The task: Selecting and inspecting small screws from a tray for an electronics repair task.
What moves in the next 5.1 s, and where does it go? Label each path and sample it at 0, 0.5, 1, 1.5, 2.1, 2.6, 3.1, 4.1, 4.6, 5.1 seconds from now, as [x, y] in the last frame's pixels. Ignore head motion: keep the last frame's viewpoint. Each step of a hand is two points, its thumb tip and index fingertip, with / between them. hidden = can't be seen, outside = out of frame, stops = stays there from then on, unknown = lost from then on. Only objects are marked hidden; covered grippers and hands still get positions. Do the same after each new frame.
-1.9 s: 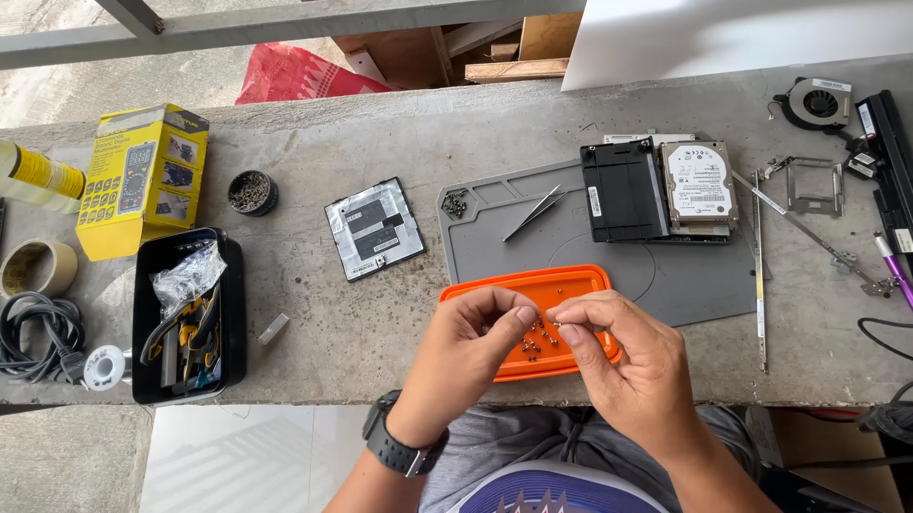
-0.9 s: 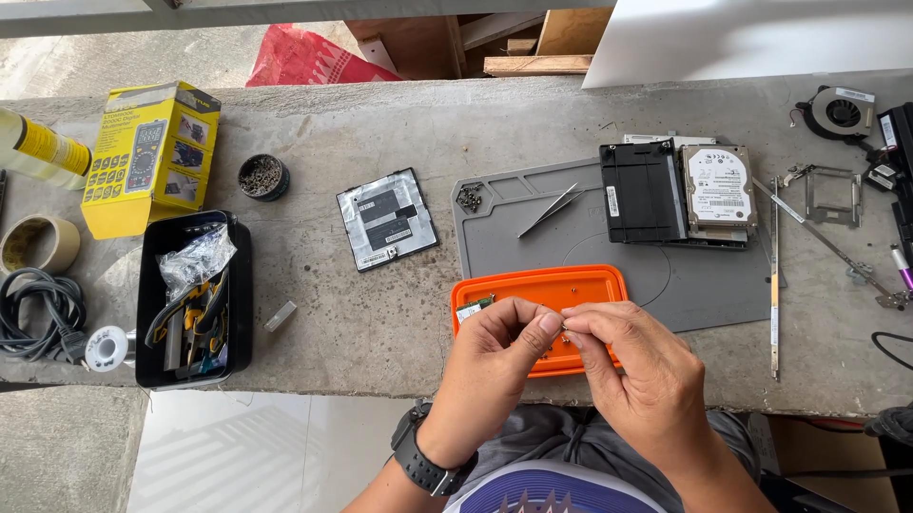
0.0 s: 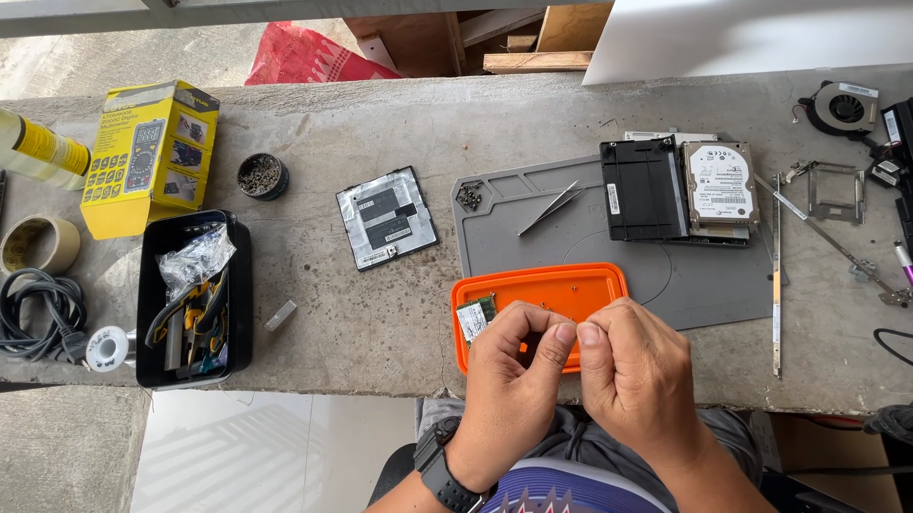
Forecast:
small metal screw: [569, 326] [571, 326] [577, 325] [570, 326] hidden hidden [484, 237] stops
left hand: [569, 326]/[563, 346] [561, 319]/[557, 341] [568, 318]/[568, 337] [562, 318]/[561, 338] [505, 274]/[506, 277] [476, 232]/[476, 241] [464, 251]/[469, 245] [515, 325]/[519, 329] [546, 330]/[533, 346] [558, 325]/[553, 338]
right hand: [594, 324]/[594, 343] [577, 329]/[576, 326] [583, 327]/[581, 324] [582, 323]/[582, 332] [553, 329]/[554, 321] [557, 332]/[551, 336] [558, 331]/[552, 331] [554, 326]/[556, 323] [592, 331]/[599, 333] [594, 323]/[597, 321]

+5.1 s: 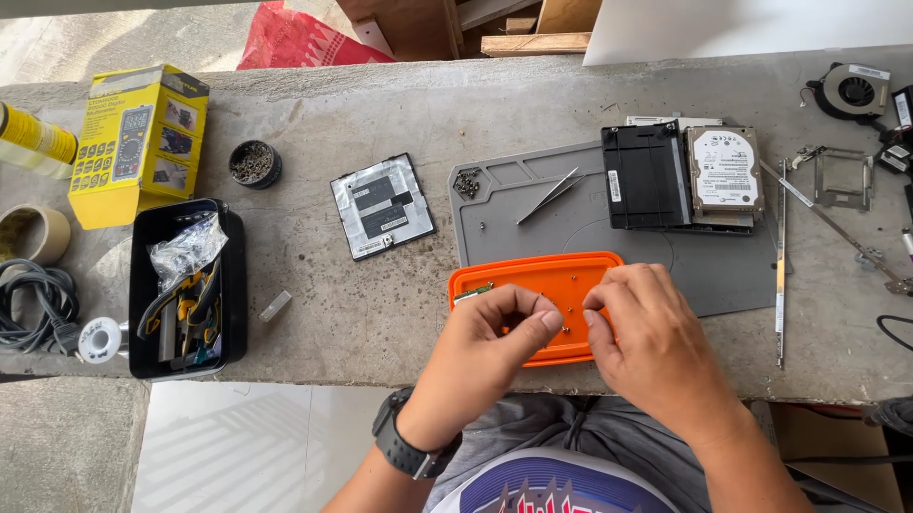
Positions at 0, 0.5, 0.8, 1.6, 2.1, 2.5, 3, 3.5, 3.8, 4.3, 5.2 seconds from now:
left hand: [558, 316]/[553, 329] [570, 320]/[569, 333] [571, 320]/[572, 329] [574, 312]/[569, 329] [575, 310]/[578, 324] [574, 311]/[580, 323] [579, 313]/[583, 324] [578, 315]/[582, 323] [580, 315]/[584, 325] [569, 310]/[573, 315] [564, 316]/[563, 330]
right hand: [595, 314]/[597, 312] [600, 322]/[592, 316] [598, 320]/[588, 315] [595, 319]/[594, 316] [596, 316]/[595, 316] [596, 315]/[595, 317] [601, 314]/[598, 325] [608, 310]/[598, 334] [610, 309]/[604, 338] [594, 315]/[591, 311] [588, 308]/[579, 332]

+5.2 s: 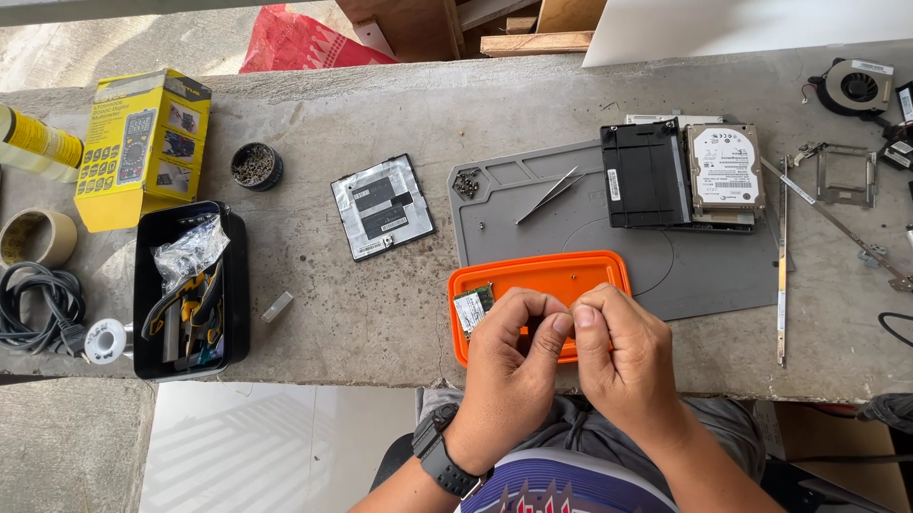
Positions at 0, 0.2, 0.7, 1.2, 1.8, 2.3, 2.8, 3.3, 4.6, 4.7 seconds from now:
left hand: [563, 315]/[562, 328] [530, 280]/[528, 287] [466, 218]/[468, 224] [486, 294]/[490, 293] [506, 302]/[510, 301] [527, 309]/[529, 309] [523, 288]/[525, 291] [523, 293]/[530, 298] [558, 323]/[561, 332] [560, 325]/[563, 333]
right hand: [587, 306]/[578, 330] [592, 303]/[577, 334] [621, 297]/[613, 325] [594, 322]/[589, 316] [568, 321]/[569, 319] [610, 307]/[604, 309] [608, 307]/[605, 305] [613, 310]/[609, 306] [581, 334]/[573, 330] [583, 335]/[574, 331]

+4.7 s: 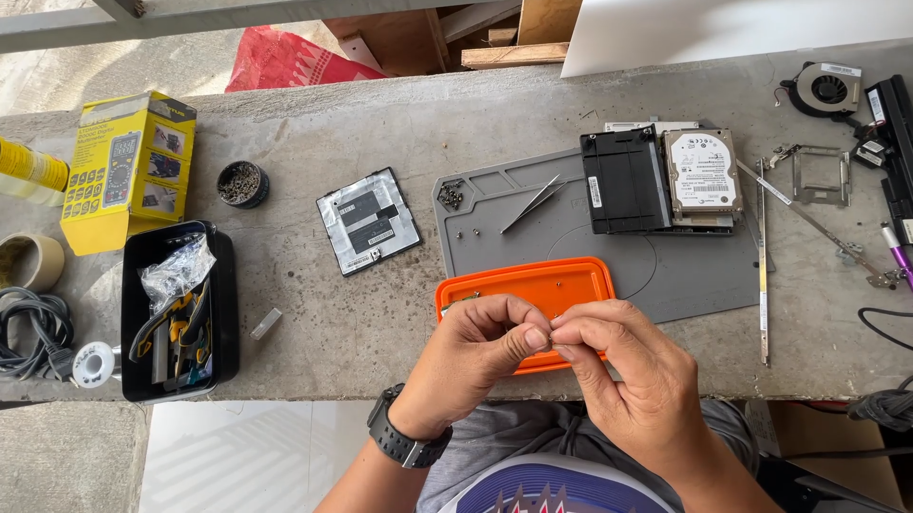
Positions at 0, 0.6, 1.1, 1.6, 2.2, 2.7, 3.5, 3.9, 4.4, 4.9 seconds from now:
small metal screw: [549, 339] [553, 340] [561, 337] [550, 328] [563, 324] [561, 334] hidden hidden hidden [460, 232]
left hand: [544, 332]/[548, 339] [551, 330]/[548, 341] [557, 329]/[554, 345] [545, 317]/[537, 342] [557, 317]/[557, 337] [554, 320]/[551, 347] [547, 326]/[552, 335] [456, 227]/[452, 233] [459, 230]/[456, 237] [496, 298]/[503, 303]
right hand: [566, 341]/[558, 337] [565, 342]/[562, 339] [568, 345]/[573, 336] [577, 323]/[572, 307] [575, 329]/[573, 331] [575, 336]/[570, 332] [575, 325]/[569, 351] [612, 292]/[606, 311] [579, 310]/[570, 308] [561, 310]/[557, 309]

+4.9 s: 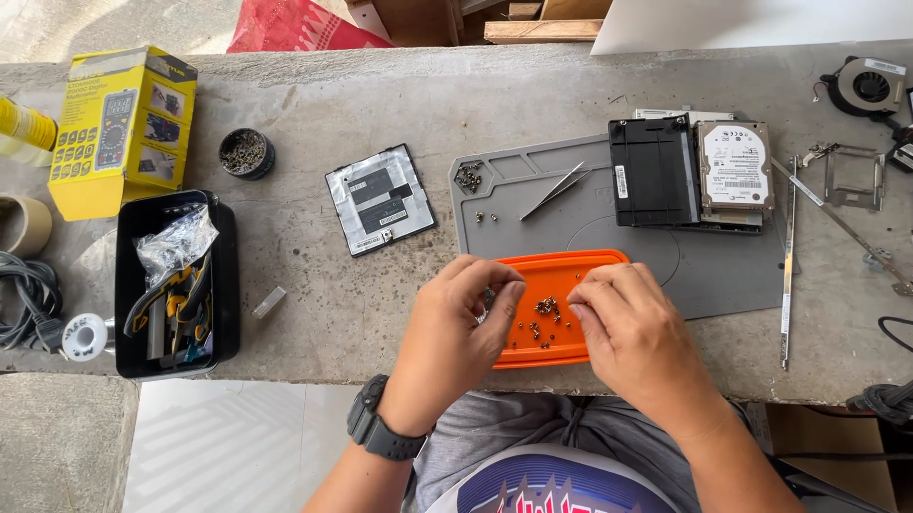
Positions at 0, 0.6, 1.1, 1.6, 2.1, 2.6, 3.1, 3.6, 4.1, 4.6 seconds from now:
small metal screw: hidden hidden hidden hidden hidden [547, 303] [553, 301] [559, 307] [558, 306] [564, 313]
left hand: [516, 289]/[522, 294] [554, 294]/[547, 318] [545, 303]/[543, 322] [500, 295]/[500, 303] [495, 300]/[488, 315] [539, 302]/[538, 307] [546, 297]/[547, 304] [549, 309]/[557, 308] [551, 311]/[552, 306] [556, 315]/[556, 308]
right hand: [579, 304]/[576, 303] [566, 305]/[565, 302] [564, 303]/[561, 302] [550, 337]/[543, 337] [537, 326]/[545, 331] [561, 308]/[556, 305] [561, 307]/[560, 304] [578, 313]/[574, 308] stops

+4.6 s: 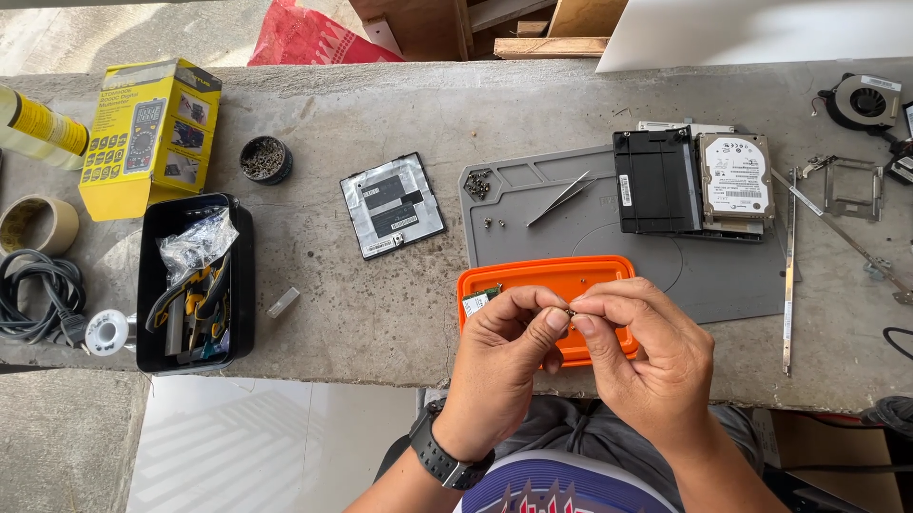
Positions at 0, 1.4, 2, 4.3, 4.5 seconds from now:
small metal screw: [569, 312] [573, 313] [576, 318] [484, 227] [484, 227]
left hand: [562, 314]/[561, 308] [564, 314]/[564, 313] [569, 316]/[568, 324] [503, 284]/[512, 278] [513, 297]/[520, 290]
right hand: [581, 313]/[580, 308] [587, 315]/[585, 319] [592, 307]/[587, 330] unknown

